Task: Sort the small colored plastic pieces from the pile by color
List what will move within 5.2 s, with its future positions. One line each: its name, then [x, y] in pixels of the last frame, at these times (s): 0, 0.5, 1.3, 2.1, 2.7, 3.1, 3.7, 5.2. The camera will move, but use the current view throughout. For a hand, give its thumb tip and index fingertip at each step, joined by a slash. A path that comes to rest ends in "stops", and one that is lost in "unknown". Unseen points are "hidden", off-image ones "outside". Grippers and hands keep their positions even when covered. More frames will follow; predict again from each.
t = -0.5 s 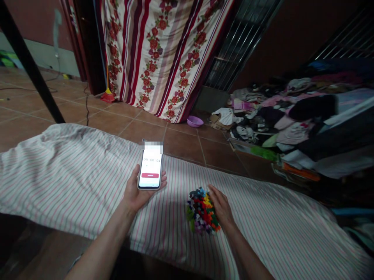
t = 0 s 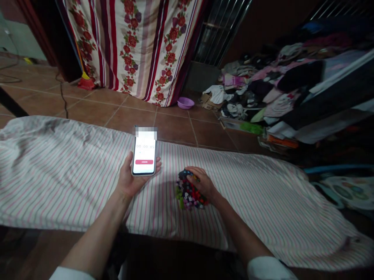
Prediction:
smartphone with timer screen: [145, 152] [145, 155] [146, 155] [142, 155] [136, 158] stops
pile of small colored plastic pieces: [191, 191] [190, 188] [191, 188] [190, 185] [188, 184] [188, 181] [187, 180] [185, 181]
left hand: [133, 152]/[150, 152] [134, 155]/[151, 155] [134, 155]/[151, 154] [130, 156]/[148, 155] [125, 158]/[143, 156] stops
right hand: [188, 176]/[184, 171] [178, 205]/[179, 185] [176, 208]/[174, 193] [185, 184]/[181, 178] [182, 194]/[189, 177] [182, 188]/[185, 174] [175, 190]/[176, 174] [182, 168]/[183, 160]

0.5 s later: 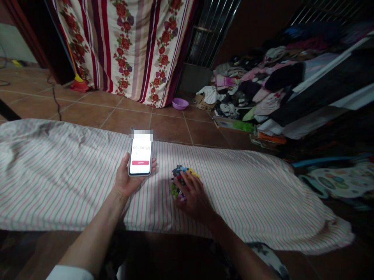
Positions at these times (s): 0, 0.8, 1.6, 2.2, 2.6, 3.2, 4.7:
smartphone with timer screen: [141, 154] [142, 154] [138, 154] [133, 156] stops
pile of small colored plastic pieces: [185, 184] [185, 183] [184, 181] [183, 180] [183, 177] stops
left hand: [130, 153]/[147, 153] [130, 154]/[147, 153] [127, 154]/[144, 154] [121, 156]/[139, 155] stops
right hand: [174, 200]/[174, 181] [172, 203]/[169, 189] [180, 180]/[176, 174] [178, 189]/[184, 174] [177, 184]/[180, 171] [171, 186]/[172, 171] [178, 165]/[178, 158]

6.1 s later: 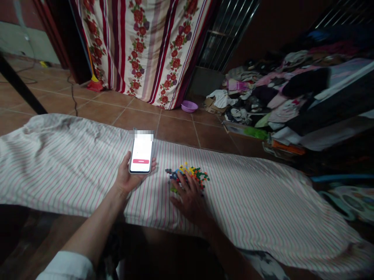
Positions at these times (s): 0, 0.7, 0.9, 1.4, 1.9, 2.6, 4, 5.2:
smartphone with timer screen: [142, 152] [133, 153] [132, 154] [128, 149] [118, 141] [121, 141] [120, 143] [121, 145]
left hand: [131, 152]/[149, 153] [122, 153]/[139, 154] [121, 153]/[137, 154] [118, 150]/[134, 151] [109, 141]/[123, 142] [112, 140]/[124, 142] [106, 146]/[112, 147] unknown
right hand: [174, 194]/[174, 179] [174, 190]/[175, 179] [172, 194]/[172, 182] [174, 191]/[173, 182] [174, 190]/[174, 181] [175, 190]/[175, 180] [175, 190]/[177, 178] [193, 185]/[192, 174]

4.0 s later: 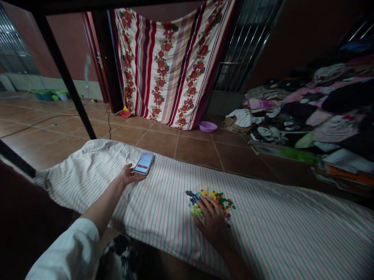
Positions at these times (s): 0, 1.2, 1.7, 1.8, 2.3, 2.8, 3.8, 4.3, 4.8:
right hand: [195, 215]/[197, 202] [214, 212]/[212, 198] [211, 231]/[224, 209] [211, 229]/[223, 207] [217, 208]/[219, 194] [215, 205]/[212, 189] [219, 227]/[215, 207] [227, 218]/[220, 206] [226, 217]/[223, 207]

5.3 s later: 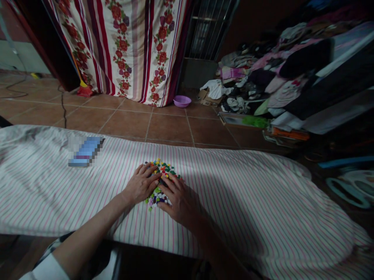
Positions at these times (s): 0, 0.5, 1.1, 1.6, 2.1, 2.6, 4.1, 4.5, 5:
left hand: [157, 182]/[162, 174] [146, 196]/[153, 181] [166, 211]/[173, 192] [175, 198]/[180, 182] [167, 178]/[169, 168] [159, 178]/[161, 169] [174, 212]/[179, 192] [169, 204]/[171, 184] [147, 187]/[146, 168]
right hand: [158, 203]/[157, 186] [163, 196]/[161, 182] [172, 201]/[172, 182] [178, 189]/[178, 174] [170, 184]/[172, 170] [157, 190]/[160, 172] [182, 191]/[183, 177] [171, 185]/[169, 172] [171, 174]/[171, 164]

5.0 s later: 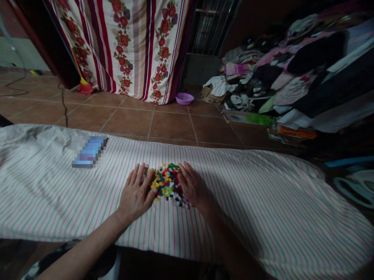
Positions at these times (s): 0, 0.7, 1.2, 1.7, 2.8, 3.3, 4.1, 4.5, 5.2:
left hand: [154, 190]/[154, 170] [164, 177]/[165, 159] [165, 199]/[165, 172] [162, 200]/[161, 178] [170, 212]/[177, 195] [171, 202]/[174, 182] [175, 210]/[179, 189] [180, 220]/[185, 198] [193, 226]/[195, 202]
right hand: [179, 176]/[178, 165] [172, 174]/[166, 163] [174, 206]/[176, 173] [177, 204]/[178, 180] [177, 191]/[172, 179] [182, 199]/[175, 185] [175, 202]/[177, 181] [184, 192]/[181, 174] [185, 173]/[178, 165]

